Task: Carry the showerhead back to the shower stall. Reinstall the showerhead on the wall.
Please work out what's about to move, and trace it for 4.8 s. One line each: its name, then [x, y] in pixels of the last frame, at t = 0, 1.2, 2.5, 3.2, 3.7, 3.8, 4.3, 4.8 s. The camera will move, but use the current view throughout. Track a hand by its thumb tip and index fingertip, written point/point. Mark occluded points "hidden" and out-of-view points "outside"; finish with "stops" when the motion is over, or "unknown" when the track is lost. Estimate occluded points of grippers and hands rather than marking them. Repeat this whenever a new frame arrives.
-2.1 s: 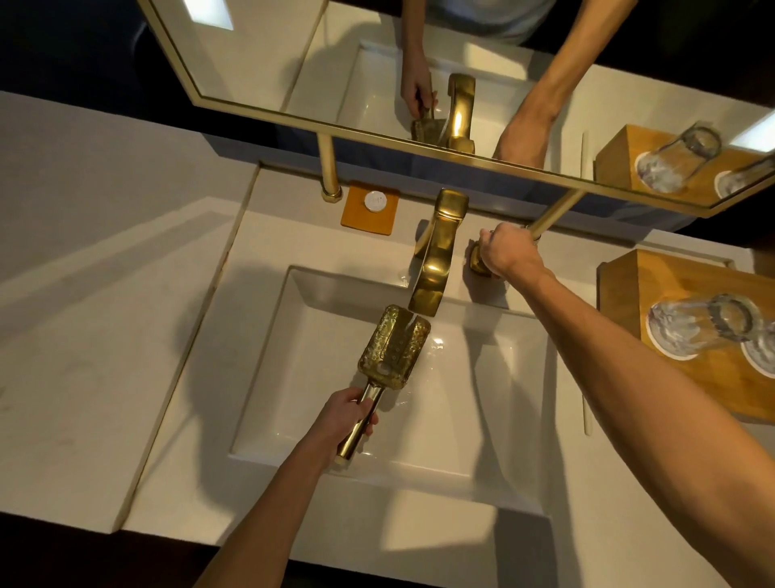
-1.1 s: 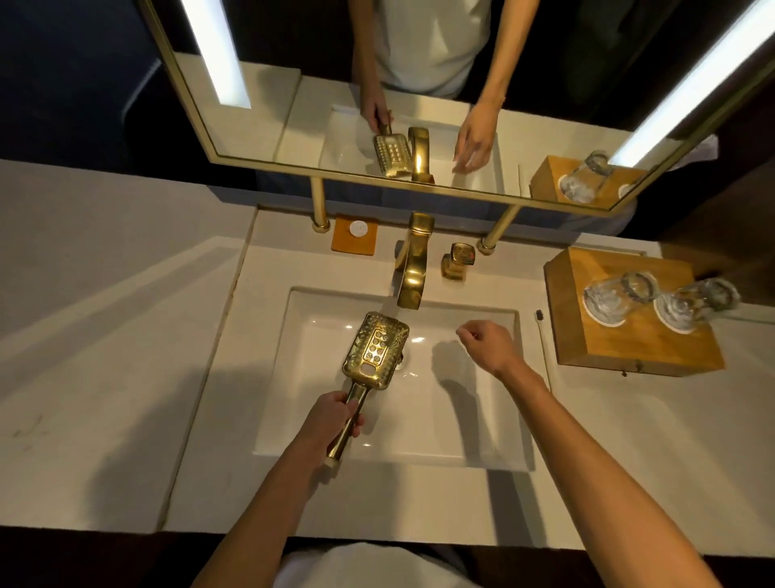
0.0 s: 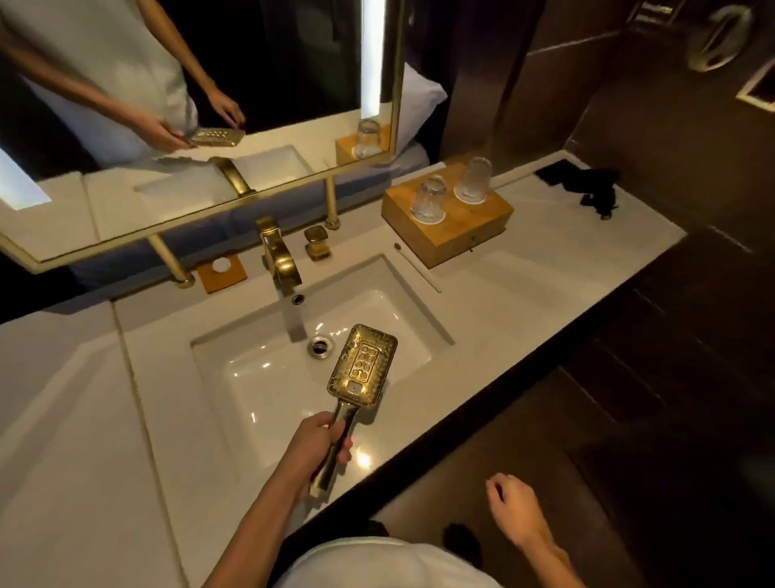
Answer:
gold handheld showerhead: [355, 388] outside hidden hidden hidden hidden hidden hidden
left hand: [338, 428]/[348, 434] outside unknown
right hand: [490, 484]/[487, 492] outside unknown

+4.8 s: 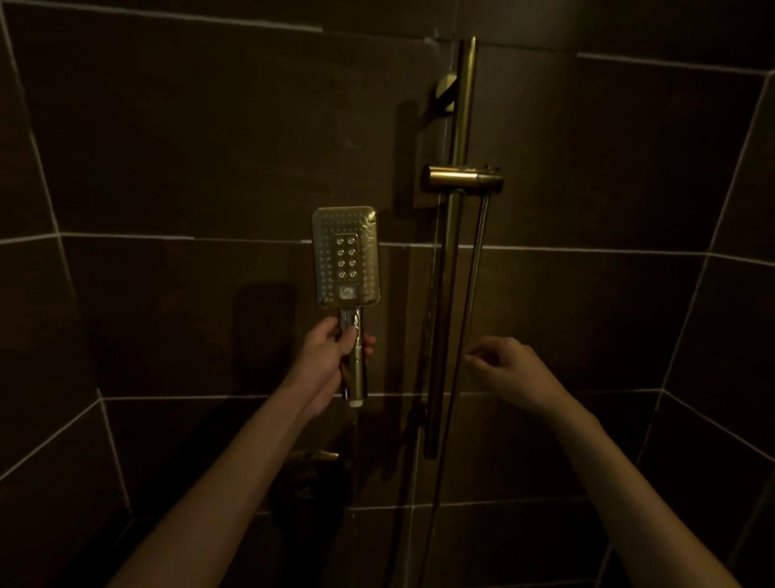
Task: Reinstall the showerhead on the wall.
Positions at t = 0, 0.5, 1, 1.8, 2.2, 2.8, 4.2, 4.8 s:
gold handheld showerhead: [348, 290] [354, 220] [370, 211] [367, 203] [377, 240] [372, 332] [373, 373] [376, 366]
flexible metal shower hose: [455, 382] [455, 382] [495, 327] [517, 314] [491, 391] [433, 585] outside outside
left hand: [355, 330]/[361, 319] [363, 261]/[369, 252] [375, 249]/[381, 239] [373, 244]/[377, 234] [384, 285]/[389, 275] [388, 374]/[391, 361] [396, 416]/[402, 402] [408, 412]/[397, 390]
right hand: [467, 357]/[459, 353] [494, 212]/[485, 212] [495, 204]/[487, 203] [519, 163]/[499, 175] [497, 281]/[477, 284] [424, 491]/[413, 503] [424, 517]/[412, 544] [426, 509]/[409, 536]

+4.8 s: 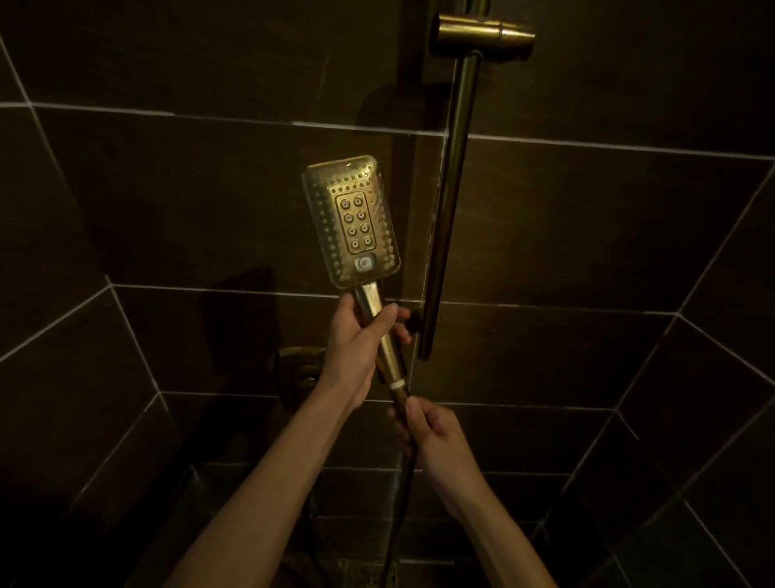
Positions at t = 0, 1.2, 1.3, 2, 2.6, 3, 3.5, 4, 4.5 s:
flexible metal shower hose: [404, 491] [411, 488] [410, 487] [411, 480] [420, 476] [420, 473] [409, 467] stops
left hand: [393, 308]/[384, 287] [401, 307]/[382, 268] [401, 308]/[380, 269] [393, 296]/[403, 271] [404, 298]/[401, 279] [390, 297]/[398, 275] [404, 289]/[404, 284] [395, 304]/[384, 289] [373, 291]/[393, 285]
right hand: [405, 398]/[386, 419] [416, 391]/[395, 412] [416, 391]/[395, 415] [423, 387]/[408, 409] [429, 375]/[409, 408] [437, 376]/[411, 394] [418, 380]/[392, 399] stops

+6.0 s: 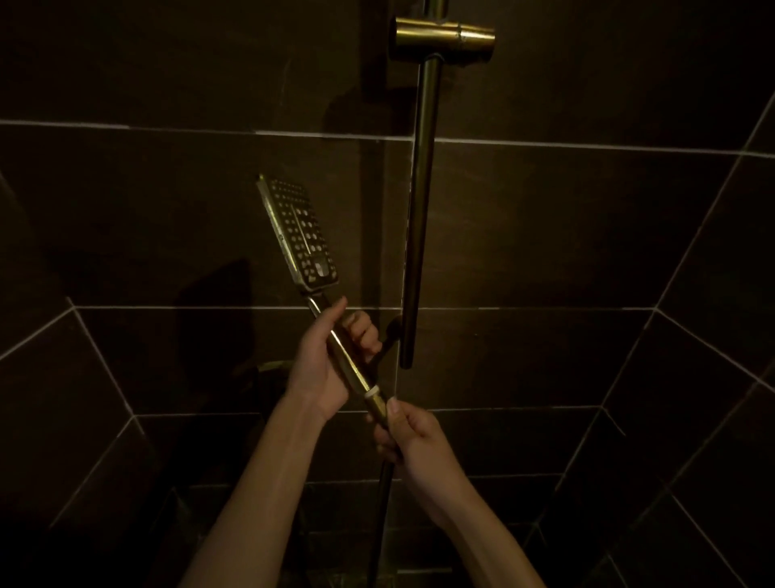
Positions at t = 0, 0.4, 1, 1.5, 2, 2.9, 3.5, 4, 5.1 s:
gold handheld showerhead: [315, 270] [299, 287] [334, 290] [349, 276] [339, 273] [380, 279] [355, 292] [375, 290] [381, 295]
flexible metal shower hose: [385, 487] [401, 478] [406, 486] [389, 487] [390, 486] [395, 495] [402, 495] [400, 498] [391, 507]
left hand: [351, 300]/[357, 314] [332, 309]/[340, 305] [345, 305]/[360, 304] [343, 293]/[363, 298] [350, 293]/[382, 293] [389, 332]/[393, 315] [381, 321]/[392, 317] [388, 317]/[394, 311] [392, 336]/[408, 328]
right hand: [387, 401]/[361, 423] [395, 394]/[378, 410] [403, 400]/[386, 410] [393, 404]/[368, 417] [400, 395]/[375, 413] [406, 409]/[379, 422] [410, 406]/[385, 419] [410, 413]/[382, 427] [414, 421]/[393, 441]

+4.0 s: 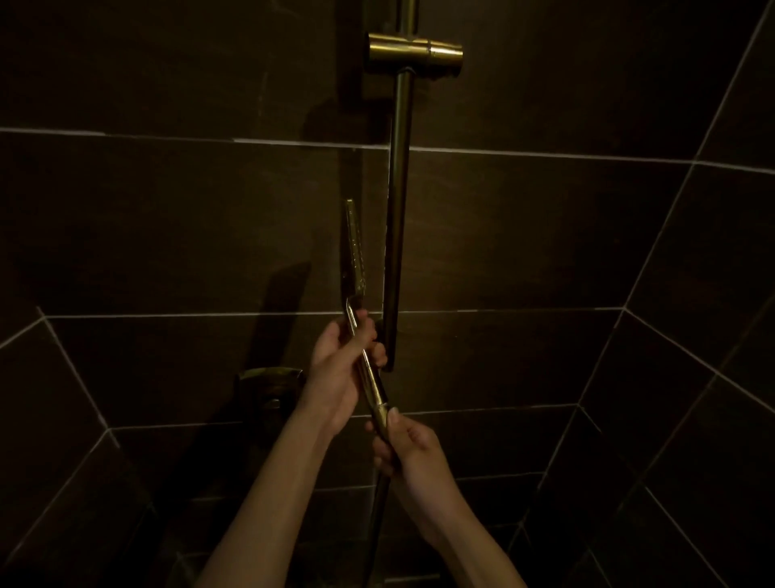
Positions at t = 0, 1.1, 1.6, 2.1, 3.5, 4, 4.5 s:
gold handheld showerhead: [354, 293] [360, 298] [377, 330] [451, 394] [471, 471] [488, 483] [501, 497]
flexible metal shower hose: [380, 497] [371, 506] [412, 534] [448, 569] outside [364, 585] outside
left hand: [366, 319]/[372, 313] [371, 338]/[387, 330] [394, 396]/[408, 385] [450, 459]/[464, 459] [266, 401]/[275, 418] [270, 401]/[276, 416] [268, 396]/[275, 415]
right hand: [389, 413]/[362, 428] [394, 420]/[373, 442] [411, 451]/[387, 472] [468, 425]/[437, 428] [470, 481]/[451, 494] [490, 490]/[470, 501] [500, 504]/[482, 517]

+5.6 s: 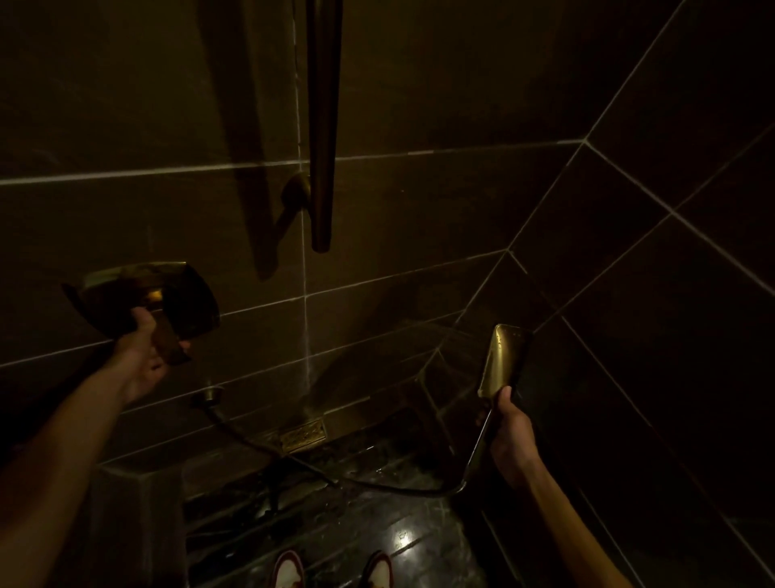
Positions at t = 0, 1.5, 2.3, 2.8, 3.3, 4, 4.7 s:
gold handheld showerhead: [499, 382] [481, 373] [449, 367] [445, 365] [439, 364] stops
flexible metal shower hose: [357, 483] [337, 497] [319, 514] [310, 502] [304, 509] [302, 507] [300, 517]
brass shower valve lever: [166, 336] [161, 338] [158, 339] [155, 339] [154, 339] [153, 340] [148, 341]
right hand: [500, 390]/[474, 401] [481, 386]/[456, 401] [450, 377]/[429, 396] [445, 372]/[423, 390] [440, 370]/[418, 388] [436, 369]/[416, 384] [432, 371]/[412, 388]

